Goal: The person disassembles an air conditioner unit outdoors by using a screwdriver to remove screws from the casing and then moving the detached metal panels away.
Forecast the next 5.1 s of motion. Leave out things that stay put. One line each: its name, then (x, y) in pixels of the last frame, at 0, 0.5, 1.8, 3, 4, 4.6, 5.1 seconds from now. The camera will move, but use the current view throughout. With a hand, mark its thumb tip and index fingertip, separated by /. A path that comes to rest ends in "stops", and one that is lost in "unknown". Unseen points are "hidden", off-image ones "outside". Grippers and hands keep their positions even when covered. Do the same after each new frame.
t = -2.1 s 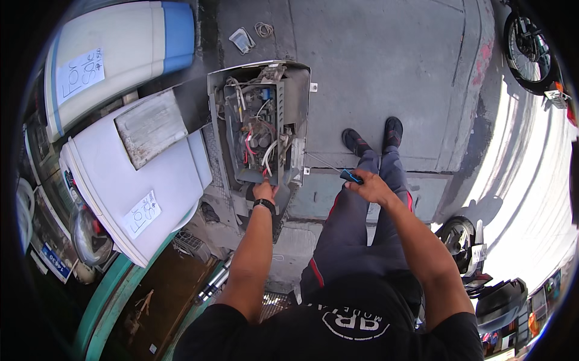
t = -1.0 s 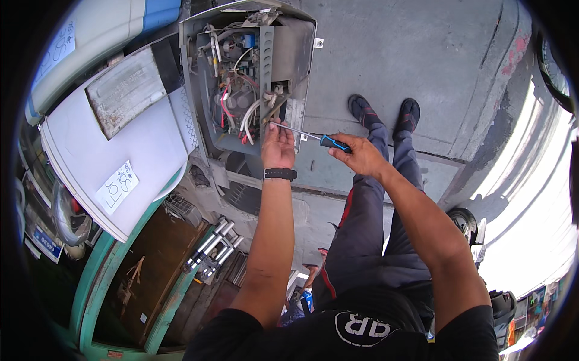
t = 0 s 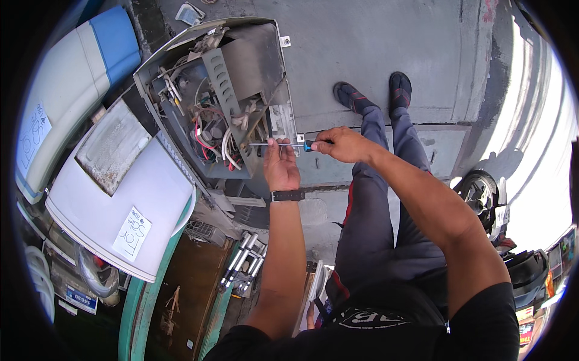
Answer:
screwdriver with blue and black handle: (305, 145) (305, 143) (304, 147) (305, 148) (312, 149) (357, 158) (440, 165)
left hand: (270, 141)/(273, 140) (263, 141)/(266, 139) (242, 149)/(247, 148) (241, 150)/(244, 146) (252, 147)/(256, 145) (284, 133)/(286, 132) (282, 101)/(278, 101)
right hand: (313, 148)/(320, 148) (319, 149)/(321, 141) (324, 154)/(323, 132) (323, 158)/(319, 138) (326, 159)/(323, 140) (369, 167)/(371, 159) (445, 175)/(447, 169)

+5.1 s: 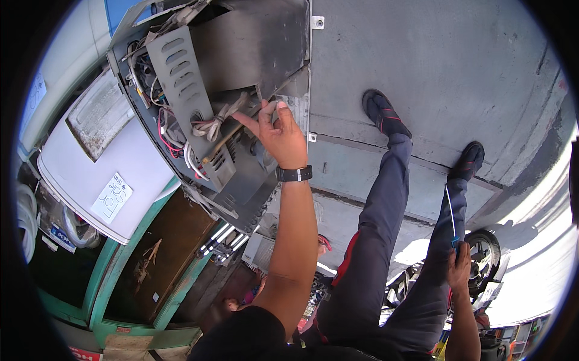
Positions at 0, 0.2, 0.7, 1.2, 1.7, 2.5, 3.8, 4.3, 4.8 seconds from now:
screwdriver with blue and black handle: (454, 236) (453, 233) (454, 222) (451, 214) (461, 212) (459, 207) (356, 216) (399, 210) (308, 195)
left hand: (282, 104)/(280, 101) (292, 89)/(288, 89) (281, 84)/(279, 84) (307, 75)/(311, 76) (279, 93)/(284, 92) (297, 121)/(304, 119) (222, 156)/(238, 156) (233, 150)/(245, 149) (236, 155)/(246, 157)
right hand: (454, 251)/(460, 243) (454, 246)/(459, 239) (454, 236)/(458, 231) (453, 229)/(457, 223) (462, 226)/(466, 222) (459, 225)/(467, 219) (357, 235)/(361, 229) (398, 232)/(405, 225) (304, 216)/(326, 217)

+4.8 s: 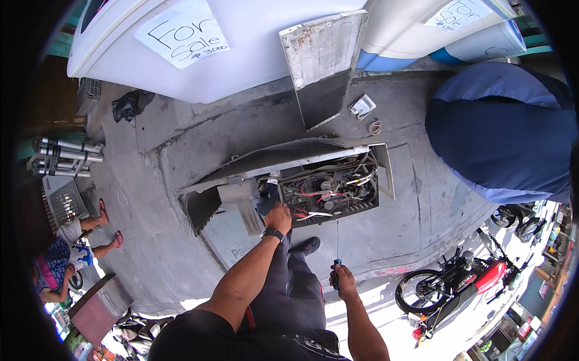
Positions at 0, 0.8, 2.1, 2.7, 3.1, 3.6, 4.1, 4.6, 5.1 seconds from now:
screwdriver with blue and black handle: (337, 262) (338, 263) (364, 261) (381, 226) (392, 191) (405, 231) (433, 287) (444, 282) (448, 195)
left hand: (286, 206)/(281, 208) (285, 209)/(274, 203) (360, 125)/(352, 122) (359, 131)/(352, 132) (367, 137)/(360, 142) (362, 134)/(353, 137) (351, 128)/(340, 127) (364, 132)/(356, 133) (367, 134)/(361, 135)
right hand: (338, 267)/(332, 269) (339, 268)/(335, 271) (367, 268)/(365, 269) (381, 234)/(385, 231) (394, 197)/(392, 199) (409, 239)/(405, 239) (442, 297)/(434, 286) (451, 290)/(445, 284) (449, 209)/(450, 205)

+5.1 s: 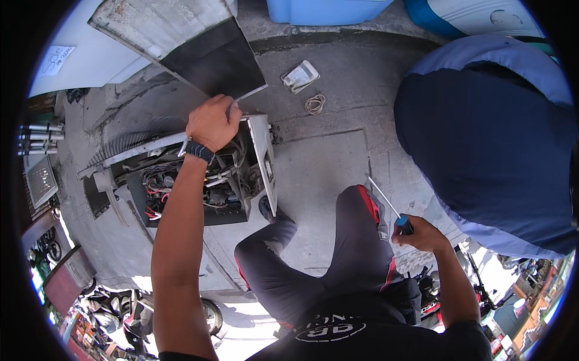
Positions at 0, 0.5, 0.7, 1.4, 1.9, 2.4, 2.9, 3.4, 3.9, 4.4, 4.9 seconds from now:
screwdriver with blue and black handle: (399, 218) (316, 122) (306, 120) (306, 151) (306, 155) (296, 157) (288, 160) (310, 161) (304, 171) stops
left hand: (234, 105)/(230, 106) (213, 86)/(204, 107) (203, 89)/(200, 112) (190, 87)/(189, 107) (222, 102)/(210, 109) (272, 170)/(264, 161) (264, 202)/(253, 194) (299, 203)/(297, 202) (277, 169)/(274, 167) stops
right hand: (395, 241)/(399, 235) (322, 127)/(321, 121) (312, 123)/(310, 117) (310, 154)/(311, 150) (310, 160)/(311, 154) (285, 135)/(281, 136) (281, 153)/(276, 155) (311, 165)/(314, 160) (308, 174)/(310, 170) stops

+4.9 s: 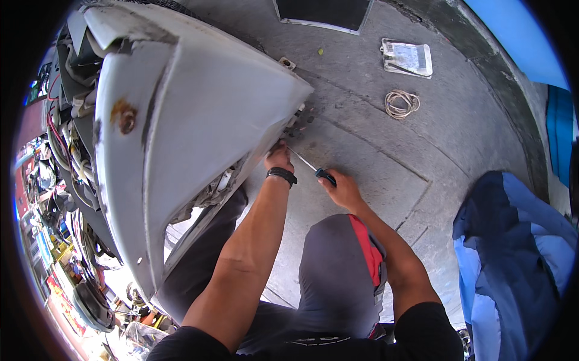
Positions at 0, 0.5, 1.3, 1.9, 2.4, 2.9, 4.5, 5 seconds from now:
screwdriver with blue and black handle: (318, 171) (318, 169) (347, 141) hidden hidden (260, 207) (251, 215) (243, 218)
left hand: (283, 142)/(278, 139) (284, 143)/(283, 141) (267, 175)/(258, 182) (212, 209)/(209, 203) (146, 238)/(150, 237) (208, 204)/(213, 205) (232, 169)/(232, 167) (233, 168)/(235, 168)
right hand: (319, 180)/(325, 177) (317, 175)/(328, 171) (334, 136)/(334, 134) (325, 106)/(307, 114) (266, 167)/(260, 162) (250, 208)/(262, 207) (246, 211)/(250, 214) (249, 213)/(247, 219)

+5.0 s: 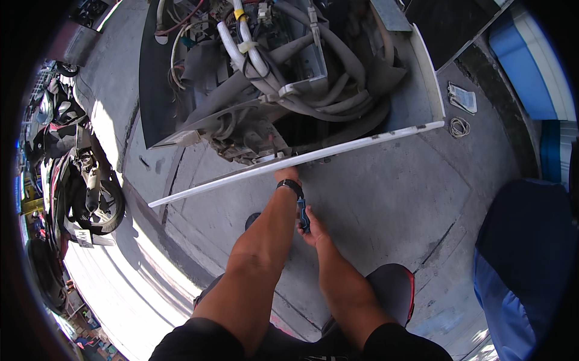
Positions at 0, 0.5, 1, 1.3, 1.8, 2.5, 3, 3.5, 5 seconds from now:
screwdriver with blue and black handle: (302, 211) (313, 202) (310, 205) (301, 210) (306, 207) (310, 201) (310, 204) (312, 204) (303, 206)
right hand: (315, 205)/(305, 214) (305, 200)/(304, 212) (304, 203)/(304, 212) (310, 203)/(301, 213) (310, 201)/(302, 213) (301, 205)/(306, 210) (303, 204)/(310, 210) (303, 206)/(313, 212) (298, 215)/(305, 210)

